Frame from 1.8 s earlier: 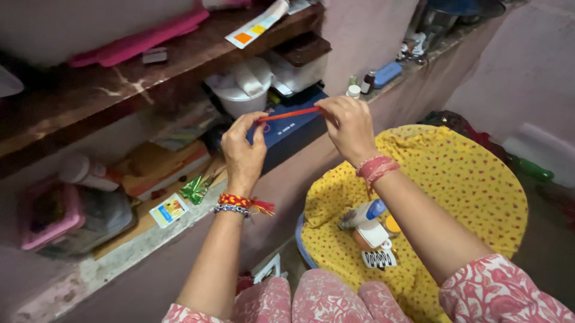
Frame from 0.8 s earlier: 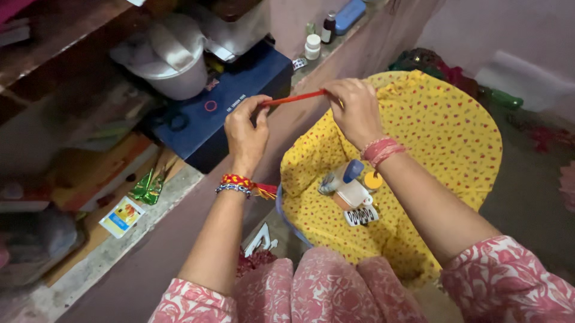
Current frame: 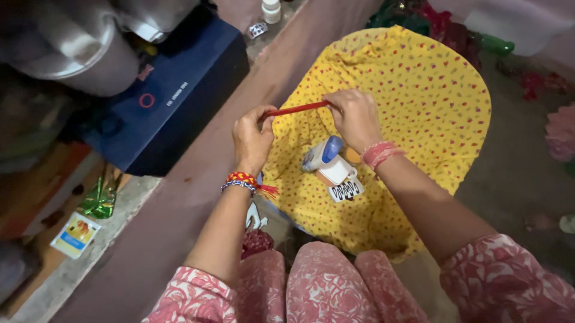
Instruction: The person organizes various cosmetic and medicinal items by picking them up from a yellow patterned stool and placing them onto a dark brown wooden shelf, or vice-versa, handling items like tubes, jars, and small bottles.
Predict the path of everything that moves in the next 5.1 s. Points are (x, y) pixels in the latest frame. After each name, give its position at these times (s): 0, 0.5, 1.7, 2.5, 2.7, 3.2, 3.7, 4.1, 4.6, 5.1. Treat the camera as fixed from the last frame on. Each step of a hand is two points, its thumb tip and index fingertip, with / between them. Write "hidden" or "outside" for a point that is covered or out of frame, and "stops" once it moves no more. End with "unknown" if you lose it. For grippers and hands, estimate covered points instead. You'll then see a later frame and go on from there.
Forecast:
red comb: (297, 109) (310, 119) (320, 142) (316, 140) (313, 141) (301, 157) stops
left hand: (270, 117)/(273, 108) (289, 120)/(290, 113) (307, 138)/(310, 134) (316, 135)/(319, 130) (314, 135)/(316, 130) (305, 131)/(308, 126) (285, 126)/(287, 118) (251, 133)/(254, 122) (175, 156)/(174, 142) (21, 209)/(9, 186)
right hand: (332, 106)/(327, 101) (343, 115)/(339, 111) (347, 136)/(344, 135) (348, 136)/(342, 136) (346, 137)/(342, 135) (338, 134)/(334, 132) (323, 127)/(317, 126) (296, 126)/(291, 122) (218, 134)/(209, 130) (64, 173)/(33, 166)

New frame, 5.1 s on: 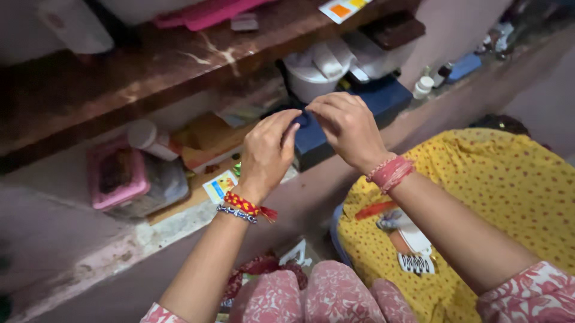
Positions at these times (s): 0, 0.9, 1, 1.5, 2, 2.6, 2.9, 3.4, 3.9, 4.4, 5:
small white box with black comb: (81, 25) (81, 25) (81, 25) (81, 25) (81, 25) hidden hidden hidden hidden (111, 44) (131, 40)
left hand: (295, 127)/(297, 112) (124, 91)/(110, 66) (114, 90)/(98, 66) (84, 81)/(55, 58) (109, 46)/(84, 14) (113, 41)/outside (111, 35)/outside (117, 48)/outside (111, 46)/(86, 2) (99, 47)/outside (146, 65)/(107, 9)
right hand: (318, 119)/(311, 108) (194, 77)/(181, 65) (187, 78)/(171, 64) (156, 74)/(140, 60) (126, 49)/(110, 25) (126, 51)/(102, 20) (124, 38)/(102, 5) (133, 44)/(112, 2) (128, 44)/(110, 9) (129, 50)/(106, 10) (154, 54)/(134, 12)

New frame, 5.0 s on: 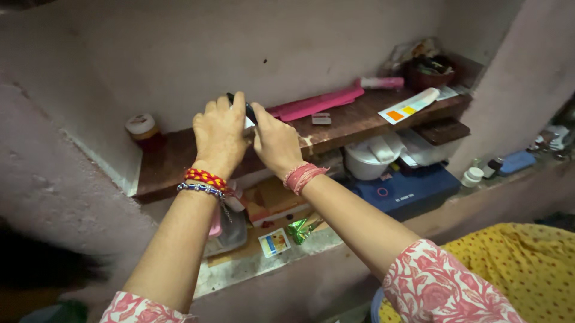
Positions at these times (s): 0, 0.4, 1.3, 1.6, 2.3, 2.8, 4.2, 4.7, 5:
small white box with black comb: (246, 118) (273, 131) (374, 173) (401, 185) (460, 227) (485, 245) (481, 289) (464, 288) (464, 288)
left hand: (250, 135)/(239, 101) (276, 146)/(265, 113) (368, 183)/(367, 150) (393, 199)/(394, 169) (452, 237)/(457, 210) (474, 257)/(479, 234) (479, 296)/(473, 281) (458, 302)/(459, 280) (455, 290)/(459, 279)
right hand: (258, 128)/(254, 103) (284, 140)/(280, 115) (377, 180)/(379, 157) (403, 194)/(408, 173) (457, 237)/(464, 222) (481, 255)/(486, 241) (481, 295)/(480, 288) (468, 294)/(465, 286) (470, 294)/(468, 288)

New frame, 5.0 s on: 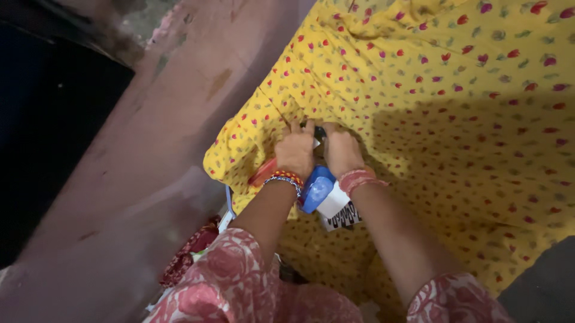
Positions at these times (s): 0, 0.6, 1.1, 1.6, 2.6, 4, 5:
small white box with black comb: (316, 140) (314, 151) hidden hidden hidden hidden hidden
left hand: (308, 147)/(309, 126) (302, 158)/(303, 130) (292, 161)/(290, 133) (190, 179)/(172, 133) unknown
right hand: (329, 139)/(325, 129) (323, 144)/(315, 136) (297, 146)/(294, 142) (170, 172)/(168, 155) unknown

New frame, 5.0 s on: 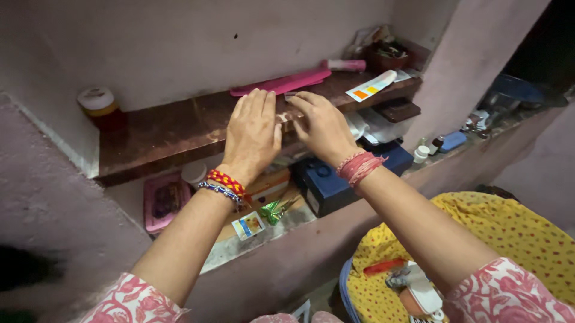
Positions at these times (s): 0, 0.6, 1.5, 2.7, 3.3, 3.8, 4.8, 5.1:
bright pink comb: (292, 84) (292, 84) (292, 84) (297, 75) (295, 79) (298, 79) (351, 95) (370, 113)
left hand: (278, 125)/(270, 90) (265, 119)/(256, 86) (274, 103)/(267, 82) (265, 104)/(264, 86) (265, 104)/(267, 83) (265, 98)/(269, 80) (307, 112)/(313, 100) (322, 131)/(330, 118)
right hand: (294, 119)/(291, 99) (272, 111)/(271, 93) (279, 103)/(276, 89) (281, 103)/(283, 74) (293, 95)/(290, 79) (301, 90)/(298, 74) (344, 108)/(337, 93) (360, 122)/(356, 108)

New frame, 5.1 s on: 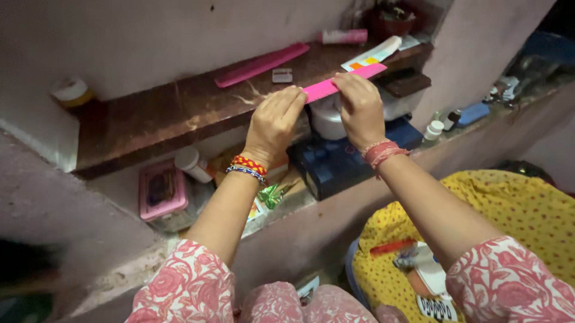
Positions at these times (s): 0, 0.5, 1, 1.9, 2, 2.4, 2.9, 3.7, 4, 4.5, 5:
bright pink comb: (332, 85) (379, 120) (414, 136) (444, 165) (444, 164) (433, 166) (425, 178) (441, 192) (453, 210) (475, 244) (483, 263)
left hand: (295, 110)/(302, 94) (344, 141)/(351, 129) (376, 153)/(385, 142) (404, 182)/(415, 171) (405, 182)/(414, 172) (396, 184)/(406, 172) (384, 194)/(396, 184) (399, 213)/(409, 200) (413, 229)/(422, 218) (448, 262)/(447, 251) (465, 269)/(468, 266)
right hand: (342, 96)/(335, 80) (388, 129)/(382, 116) (422, 146)/(417, 132) (450, 174)/(444, 161) (450, 172)/(444, 160) (441, 174)/(434, 161) (431, 187)/(424, 174) (447, 202)/(440, 189) (461, 217)/(451, 206) (482, 248)/(474, 241) (491, 263)/(483, 258)

